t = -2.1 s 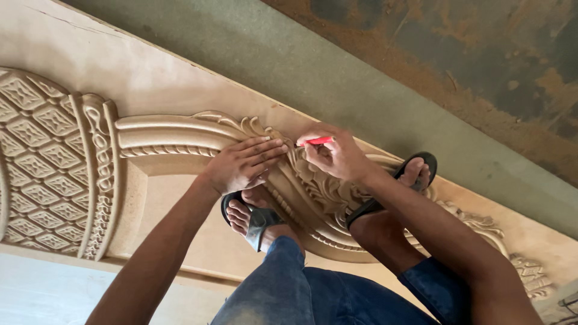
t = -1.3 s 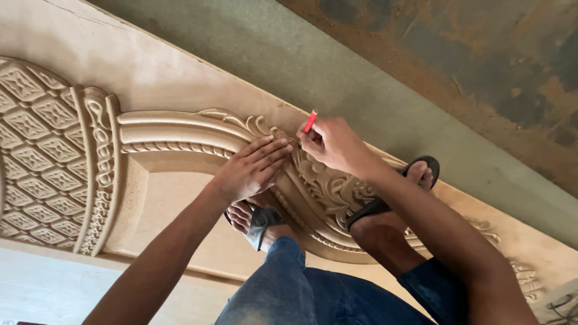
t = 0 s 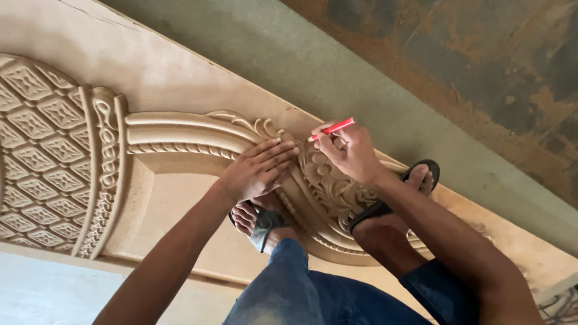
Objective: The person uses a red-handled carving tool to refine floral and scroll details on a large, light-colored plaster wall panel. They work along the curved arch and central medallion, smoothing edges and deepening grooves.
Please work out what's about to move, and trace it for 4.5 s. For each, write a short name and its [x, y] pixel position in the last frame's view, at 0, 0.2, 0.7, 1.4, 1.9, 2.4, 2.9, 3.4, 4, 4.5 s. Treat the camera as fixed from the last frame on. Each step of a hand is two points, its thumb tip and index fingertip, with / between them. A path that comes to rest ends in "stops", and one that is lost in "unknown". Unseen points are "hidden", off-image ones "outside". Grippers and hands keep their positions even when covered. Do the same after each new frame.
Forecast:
red pencil-like tool: [332, 129] [348, 114] outside [350, 177] [332, 180] [327, 174] [335, 179] stops
left hand: [283, 176]/[294, 157] [284, 174]/[295, 156] [297, 167]/[298, 156] [265, 158]/[243, 133] [287, 179]/[259, 162] [288, 174]/[258, 158] [316, 189]/[268, 161] [310, 188]/[268, 161] [313, 189]/[269, 161] [316, 187]/[270, 160]
right hand: [318, 135]/[316, 132] [329, 123]/[328, 119] [514, 136]/[512, 116] [336, 184]/[328, 176] [321, 182]/[314, 176] [316, 180]/[311, 175] [330, 184]/[317, 182] stops

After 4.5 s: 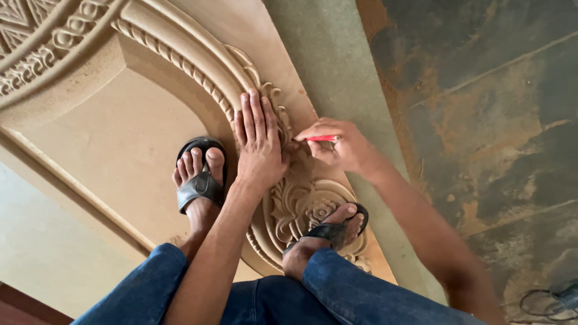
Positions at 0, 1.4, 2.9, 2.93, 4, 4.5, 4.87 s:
red pencil-like tool: [317, 138] [329, 137] [333, 145] [333, 146] [335, 149] [334, 137] [335, 140]
left hand: [289, 149]/[262, 98] [290, 149]/[261, 98] [296, 146]/[260, 96] [296, 148]/[261, 96] [296, 146]/[266, 88] stops
right hand: [313, 142]/[304, 136] [313, 140]/[307, 133] [320, 146]/[316, 139] [320, 146]/[316, 139] [323, 145]/[322, 139] stops

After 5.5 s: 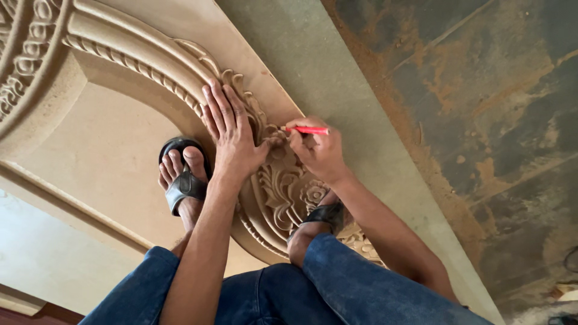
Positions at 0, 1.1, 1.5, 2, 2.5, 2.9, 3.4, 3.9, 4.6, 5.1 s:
red pencil-like tool: [307, 130] [301, 132] [288, 124] [297, 136] [297, 134] [301, 131] [305, 151] [307, 152] [302, 143] [305, 143]
right hand: [291, 131]/[290, 125] [287, 131]/[286, 125] [281, 128]/[275, 122] [285, 137]/[281, 130] [287, 140]/[281, 134] [291, 137]/[283, 131] [291, 149]/[282, 144] [292, 149]/[284, 144] [292, 145]/[283, 136] [295, 147]/[289, 139]

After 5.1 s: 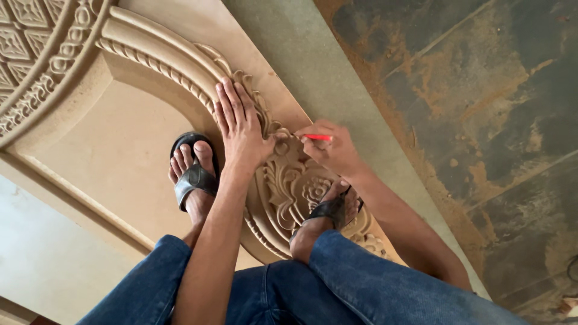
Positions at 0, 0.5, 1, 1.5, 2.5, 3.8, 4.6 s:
red pencil-like tool: [314, 137] [311, 130] [316, 135] [310, 130] [318, 136] [401, 91] [391, 167]
left hand: [283, 131]/[234, 78] [280, 133]/[236, 79] [283, 134]/[237, 80] [279, 135]/[237, 83] [279, 134]/[235, 82] [299, 11]/outside [272, 151]/[298, 136]
right hand: [305, 141]/[299, 133] [301, 136]/[295, 127] [305, 140]/[300, 134] [298, 135]/[291, 128] [307, 141]/[300, 134] [385, 92]/[384, 83] [375, 173]/[379, 158]

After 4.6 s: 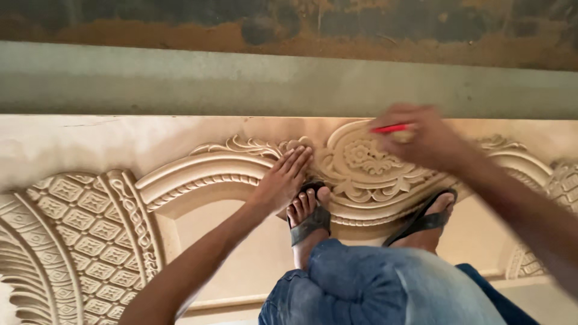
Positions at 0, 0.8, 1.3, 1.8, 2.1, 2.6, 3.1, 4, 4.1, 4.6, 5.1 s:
red pencil-like tool: [390, 129] [322, 129] [318, 120] [324, 125] [321, 123] [309, 113] [307, 116] [318, 135] [319, 136] [321, 138] [320, 129]
left hand: [300, 181]/[309, 155] [301, 173]/[298, 151] [300, 173]/[300, 150] [300, 177]/[299, 152] [299, 178]/[300, 159] [300, 179]/[297, 157] stops
right hand: [380, 146]/[373, 131] [317, 134]/[310, 130] [314, 127]/[304, 123] [318, 132]/[305, 127] [315, 132]/[302, 127] [307, 126]/[294, 123] [307, 126]/[294, 125] [309, 140]/[307, 132] [309, 141]/[308, 132] [310, 141]/[309, 134] [309, 135]/[306, 130]

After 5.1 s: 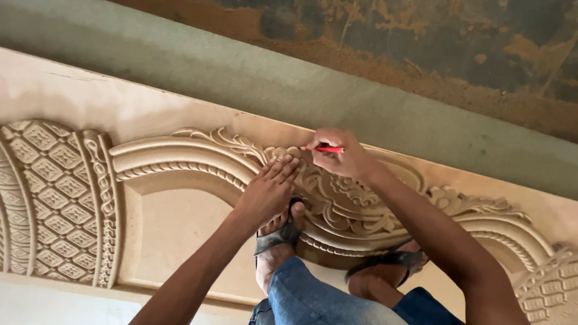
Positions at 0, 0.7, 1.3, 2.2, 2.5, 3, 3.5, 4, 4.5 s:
red pencil-like tool: [327, 150] [328, 166] [326, 166] [330, 161] [334, 161] [331, 162] [332, 164] [326, 153] [323, 149]
left hand: [289, 190]/[296, 166] [281, 196]/[299, 163] [283, 196]/[299, 163] [283, 196]/[298, 163] [282, 194]/[298, 163] [284, 200]/[298, 163] [284, 201]/[298, 163] [285, 199]/[300, 163] [287, 195]/[298, 163]
right hand: [314, 153]/[312, 147] [314, 165]/[314, 157] [312, 165]/[312, 156] [318, 162]/[314, 155] [322, 166]/[319, 161] [320, 164]/[316, 158] [321, 166]/[318, 161] [316, 164]/[317, 158] [317, 159]/[312, 156]

